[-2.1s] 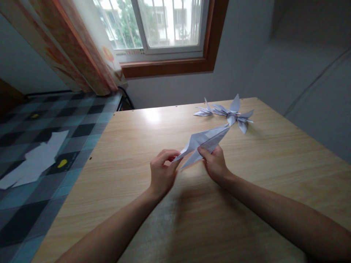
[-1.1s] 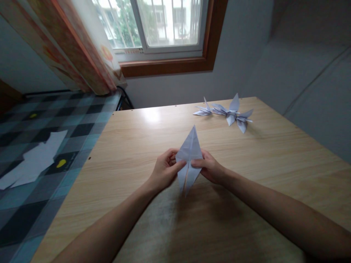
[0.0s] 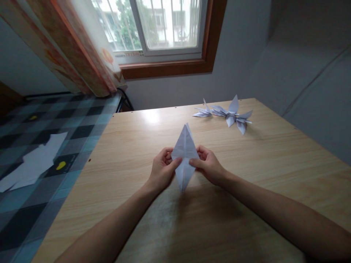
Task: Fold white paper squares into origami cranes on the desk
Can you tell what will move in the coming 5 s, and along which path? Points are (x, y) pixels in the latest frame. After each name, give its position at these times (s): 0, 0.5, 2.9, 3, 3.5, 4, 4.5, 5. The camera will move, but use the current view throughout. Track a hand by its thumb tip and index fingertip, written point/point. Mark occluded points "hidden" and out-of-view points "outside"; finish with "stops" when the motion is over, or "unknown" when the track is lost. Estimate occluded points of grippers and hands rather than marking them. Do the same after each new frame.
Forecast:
white creased origami paper: (185, 155) (185, 155) (181, 159) (182, 162) (184, 165) (183, 152) (182, 153) (177, 163)
left hand: (183, 159)/(178, 154) (178, 156)/(177, 151) (185, 165)/(170, 140) (179, 157)/(167, 140) (184, 166)/(166, 138) (172, 156)/(167, 146) stops
right hand: (189, 161)/(193, 156) (194, 152)/(195, 151) (192, 166)/(187, 149) (194, 167)/(185, 151) (195, 169)/(183, 154) (205, 145)/(200, 140) (198, 161)/(198, 135) (187, 173)/(196, 134)

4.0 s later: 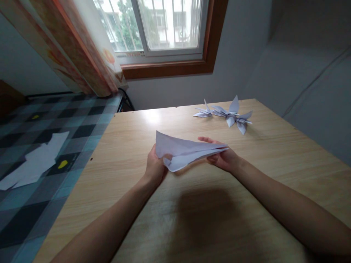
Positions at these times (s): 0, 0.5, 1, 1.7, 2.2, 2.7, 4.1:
white creased origami paper: (184, 152) (183, 153) (178, 162) (189, 153) (180, 150) (172, 148) (136, 134)
white paper crane: (242, 122) (242, 122) (242, 122) (242, 122) (242, 122) (242, 122) (234, 119)
right hand: (206, 145)/(200, 139) (198, 160)/(198, 135) (187, 173)/(197, 133) (211, 133)/(208, 139) (214, 132)/(214, 133) (194, 151)/(192, 138) (239, 126)/(235, 121)

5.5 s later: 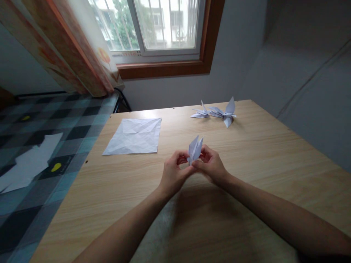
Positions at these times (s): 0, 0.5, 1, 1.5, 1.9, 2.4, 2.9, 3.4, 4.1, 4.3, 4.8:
white paper crane: (195, 151) (191, 152) (191, 150) (189, 149) (190, 151) (187, 155) (189, 150) (188, 155) (191, 158) (191, 159) (192, 163)
left hand: (198, 166)/(191, 158) (191, 162)/(190, 162) (191, 161)/(185, 164) (191, 161)/(184, 150) (191, 159)/(187, 161) (190, 160)/(190, 158) (189, 159)/(182, 155) (186, 163)/(190, 165) (192, 164)/(185, 147) (189, 162)/(182, 144) (191, 165)/(184, 153)
right hand: (191, 163)/(194, 156) (192, 166)/(199, 163) (190, 160)/(195, 159) (193, 157)/(195, 156) (194, 157)/(193, 155) (190, 168)/(192, 153) (192, 158)/(196, 153) (194, 156)/(192, 152) (195, 156)/(197, 157) (194, 157)/(196, 158) (192, 160)/(193, 160)

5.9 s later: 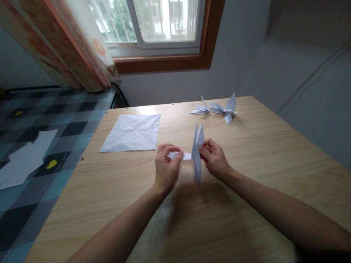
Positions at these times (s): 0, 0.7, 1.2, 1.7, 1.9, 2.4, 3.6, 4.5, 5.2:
white paper crane: (196, 153) (192, 154) (192, 153) (190, 156) (191, 155) (191, 157) (193, 157) (191, 155) (190, 160)
left hand: (181, 151)/(181, 151) (194, 160)/(186, 149) (190, 156)/(190, 156) (194, 162)/(189, 165) (190, 160)/(188, 157) (193, 162)/(185, 146) (191, 158)/(191, 158) (187, 156)/(179, 159) (186, 161)/(182, 158)
right hand: (198, 147)/(201, 149) (193, 154)/(196, 147) (191, 157)/(200, 148) (191, 158)/(198, 150) (191, 157)/(198, 149) (191, 158)/(198, 150) (194, 155)/(200, 152) (195, 155)/(199, 148) (191, 157)/(193, 153)

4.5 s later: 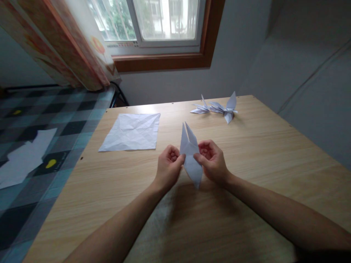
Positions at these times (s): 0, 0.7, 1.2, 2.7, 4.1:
left hand: (186, 155)/(178, 158) (185, 161)/(182, 158) (186, 160)/(181, 158) (182, 157)/(191, 155) (180, 154)/(188, 150)
right hand: (194, 154)/(198, 148) (191, 157)/(192, 153) (194, 153)/(196, 150) (187, 159)/(195, 157) (195, 153)/(200, 157)

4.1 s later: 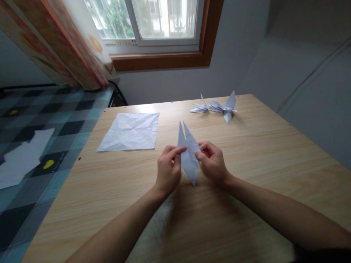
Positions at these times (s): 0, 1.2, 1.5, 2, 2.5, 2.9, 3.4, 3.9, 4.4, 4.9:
white paper crane: (189, 153) (189, 152) (189, 152) (186, 154) (184, 152) (179, 147) (185, 152) (187, 150) stops
left hand: (179, 153)/(187, 149) (184, 153)/(185, 149) (183, 151)/(183, 152) (178, 151)/(175, 150) (174, 152)/(166, 150) (165, 146)/(166, 151) (172, 148)/(175, 148) (184, 152)/(179, 149) (183, 150)/(177, 149) (196, 164)/(184, 139)
right hand: (194, 152)/(200, 156) (197, 149)/(196, 149) (193, 149)/(198, 146) (192, 156)/(197, 138) (195, 154)/(193, 148) (201, 149)/(197, 150) (189, 152)/(192, 150) (197, 145)/(194, 144) (189, 155)/(195, 148) (188, 158)/(197, 144)

